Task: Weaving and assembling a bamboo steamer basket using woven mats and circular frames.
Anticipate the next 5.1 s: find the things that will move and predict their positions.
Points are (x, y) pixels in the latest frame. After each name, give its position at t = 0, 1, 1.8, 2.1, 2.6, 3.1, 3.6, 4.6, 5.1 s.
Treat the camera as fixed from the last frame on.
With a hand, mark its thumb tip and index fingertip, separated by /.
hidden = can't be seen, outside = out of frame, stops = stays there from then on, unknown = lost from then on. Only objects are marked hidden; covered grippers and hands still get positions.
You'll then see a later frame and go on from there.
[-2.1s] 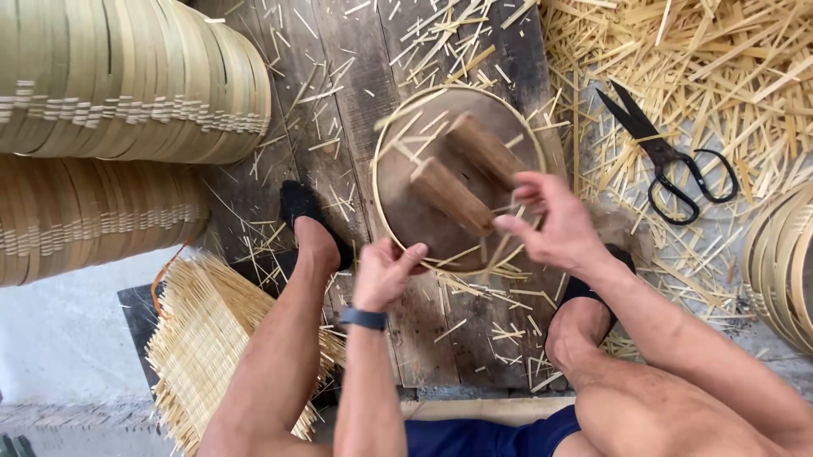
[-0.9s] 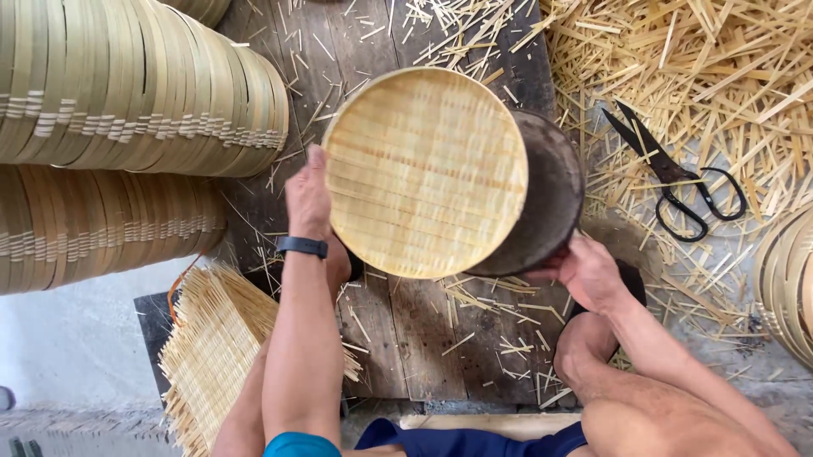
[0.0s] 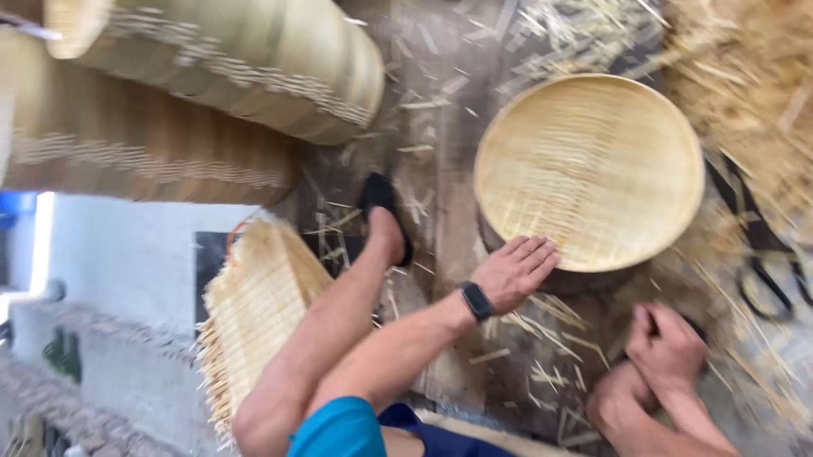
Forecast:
round woven bamboo tray: (588, 173) outside stops
square woven bamboo mat: (260, 324) (260, 324) (260, 324) (260, 324) (260, 324) (260, 324) (245, 338) (580, 204) (576, 193)
left hand: (528, 272)/(554, 246) (89, 8)/(99, 9) (277, 256)/(238, 240) (93, 43)/(30, 6) (90, 4)/outside (116, 7)/outside (310, 314)/(279, 319) (529, 301)/(568, 282) (520, 229)/(486, 200)
right hand: (641, 309)/(643, 311) (645, 307)/(649, 309) (649, 310)/(651, 312) (653, 307)/(655, 309) (654, 313)/(658, 314) (651, 312)/(654, 315) (642, 307)/(645, 311) (728, 241)/(689, 239) (669, 236)/(674, 223)

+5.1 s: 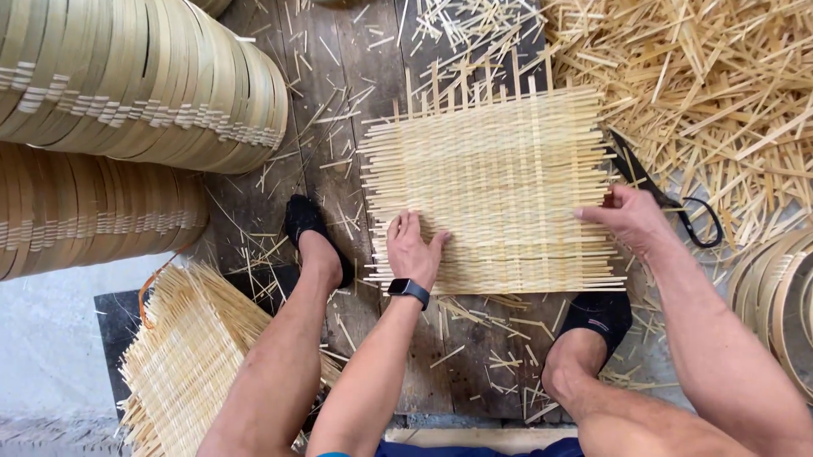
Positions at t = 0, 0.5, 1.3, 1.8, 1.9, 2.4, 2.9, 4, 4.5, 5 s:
thin bamboo hoop: hidden hidden hidden outside outside (631, 166) (550, 263) (618, 369) (632, 378) (544, 166)
left hand: (447, 235)/(410, 212) (465, 243)/(433, 200) (490, 294)/(508, 219) (515, 269)/(496, 201) (513, 215)/(487, 167) (365, 171)/(402, 150) (382, 190)/(391, 238) (460, 214)/(521, 283) (466, 221)/(511, 288) (365, 208)/(407, 210)
right hand: (578, 217)/(580, 204) (571, 214)/(576, 199) outside outside outside outside (690, 107)/(656, 155) (500, 284)/(556, 258) (511, 269)/(543, 262) (768, 150)/(698, 155)

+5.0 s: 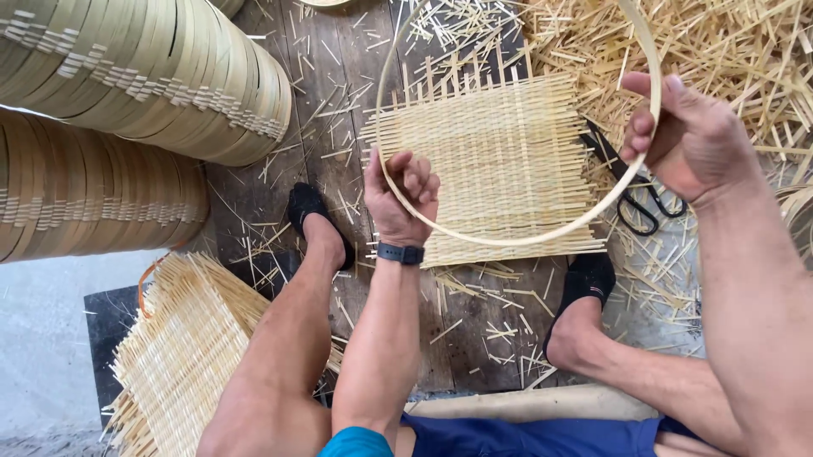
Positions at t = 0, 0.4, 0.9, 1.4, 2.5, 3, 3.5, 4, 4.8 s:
square woven bamboo mat: (483, 169) (483, 169) (483, 169) (483, 169) (483, 169) (483, 169) (483, 169) (483, 169) (488, 148)
thin bamboo hoop: (518, 102) (516, 98) (467, 81) (527, 144) (475, 173) (477, 180) (480, 179) (481, 180) (492, 159)
left hand: (369, 151)/(407, 148) (367, 135)/(389, 152) (352, 146)/(375, 173) (385, 152)/(407, 170) (400, 194)/(391, 188) (401, 199)/(392, 197) (404, 195)/(396, 192) (404, 198)/(397, 195) (467, 100)/(462, 89)
right hand: (676, 74)/(631, 92) (671, 81)/(618, 91) (599, 136)/(581, 185) (676, 72)/(623, 108) (548, 163)/(552, 149) (552, 172)/(560, 166) (555, 173)/(563, 167) (558, 173)/(566, 169) (479, 230)/(459, 196)

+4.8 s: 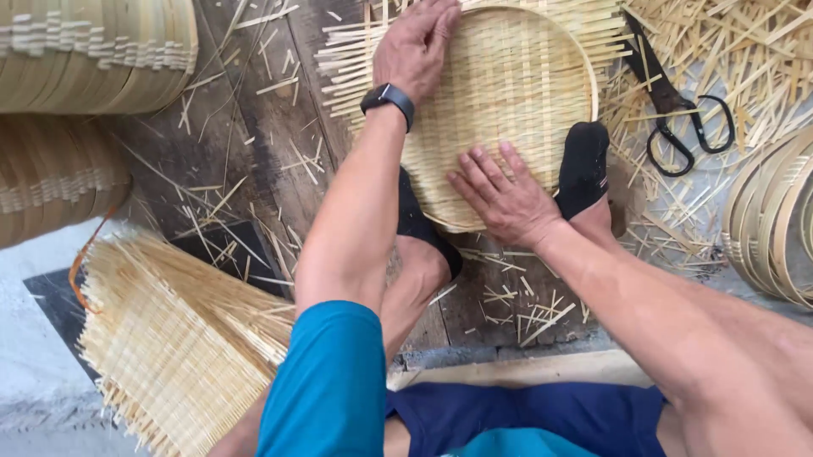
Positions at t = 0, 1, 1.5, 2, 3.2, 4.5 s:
square woven bamboo mat: (489, 108) (469, 126) (469, 137) (468, 151) (468, 159) (469, 150)
thin bamboo hoop: (493, 118) (472, 139) (471, 143) (470, 155) stops
large black scissors: (667, 98) (667, 98) (667, 98) (667, 98) (667, 98) (625, 138)
left hand: (455, 32)/(446, 11) (443, 31)/(435, 40) (430, 38)/(426, 63) (387, 75)/(386, 101) (359, 139)/(375, 155) (514, 174)/(432, 116)
right hand: (479, 210)/(453, 172) (463, 38)/(467, 40) (506, 38)/(514, 70) (511, 41)/(519, 75) (544, 139)/(557, 144) (623, 179)/(639, 164)

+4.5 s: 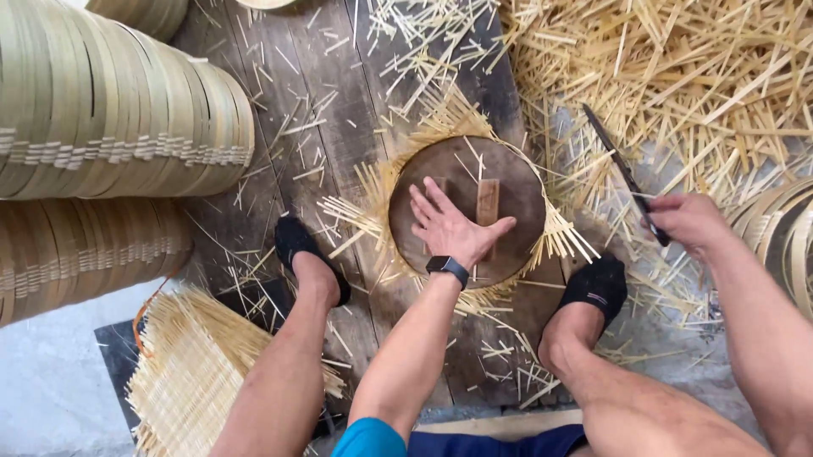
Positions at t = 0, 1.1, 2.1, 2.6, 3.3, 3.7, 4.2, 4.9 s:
dark round wooden mold with two handles: (467, 211) (468, 212) (477, 216) (474, 227) (476, 231) (466, 232) stops
square woven bamboo mat: (464, 207) (464, 210) (473, 213) (469, 224) (473, 231) (464, 232) stops
thin bamboo hoop: (467, 212) (468, 214) (477, 217) (474, 228) (476, 233) (466, 233) stops
large black scissors: (633, 188) (626, 227) (588, 179) (594, 182) (548, 170) (560, 178) (564, 188) (528, 167)
left hand: (510, 227)/(431, 176) (503, 229)/(435, 174) (507, 242)/(444, 177) (493, 262)/(463, 178) (475, 279)/(489, 190) (500, 200)/(418, 209) (511, 227)/(435, 189) (504, 252)/(460, 187)
right hand: (635, 228)/(653, 212) (600, 238)/(626, 260) (607, 196)/(631, 189) (606, 188)/(632, 179) (572, 195)/(598, 165) (578, 199)/(612, 179) (580, 196)/(609, 178) (554, 179)/(577, 153)

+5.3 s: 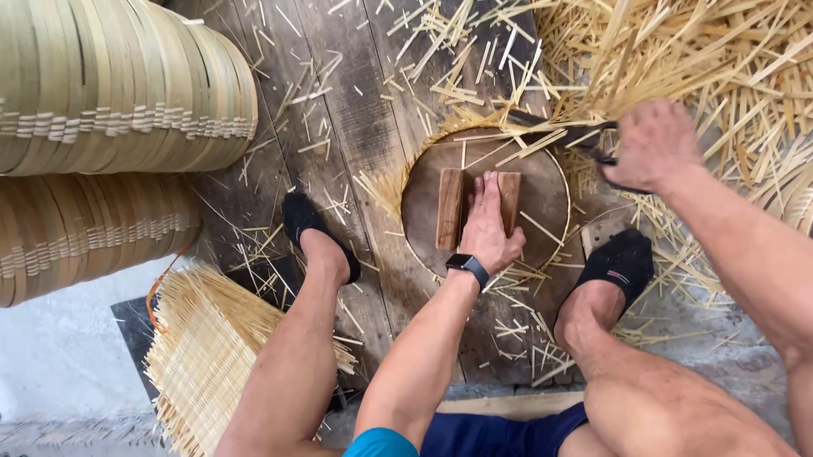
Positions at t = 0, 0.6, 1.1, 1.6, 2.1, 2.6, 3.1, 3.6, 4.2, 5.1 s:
dark round wooden mold with two handles: (485, 207) (480, 206) (481, 211) (476, 208) (479, 204) (479, 209) (480, 210) (478, 218) (492, 222) (490, 226)
thin bamboo hoop: (485, 208) (480, 208) (481, 212) (476, 210) (479, 205) (479, 210) (480, 210) (478, 218) (492, 222) (490, 226)
large black scissors: (578, 135) (557, 140) (572, 143) (601, 148) (615, 149) (611, 116) (745, 211) (707, 102) (684, 124) (684, 124)
left hand: (517, 229)/(488, 169) (496, 243)/(507, 189) (490, 253)/(517, 207) (502, 193)/(438, 205) (524, 192)/(445, 187) (528, 208)/(453, 186) (534, 209)/(456, 185) (454, 155)/(442, 153) (510, 138)/(495, 141) (407, 200)/(405, 199)
right hand: (601, 163)/(634, 124) (584, 162)/(615, 133) (597, 166)/(620, 136) (607, 175)/(636, 142) (629, 164)/(645, 155) (629, 153)/(664, 144) (743, 229)/(783, 229) (684, 127)/(732, 140) (565, 214)/(573, 206) (567, 235)/(581, 236)

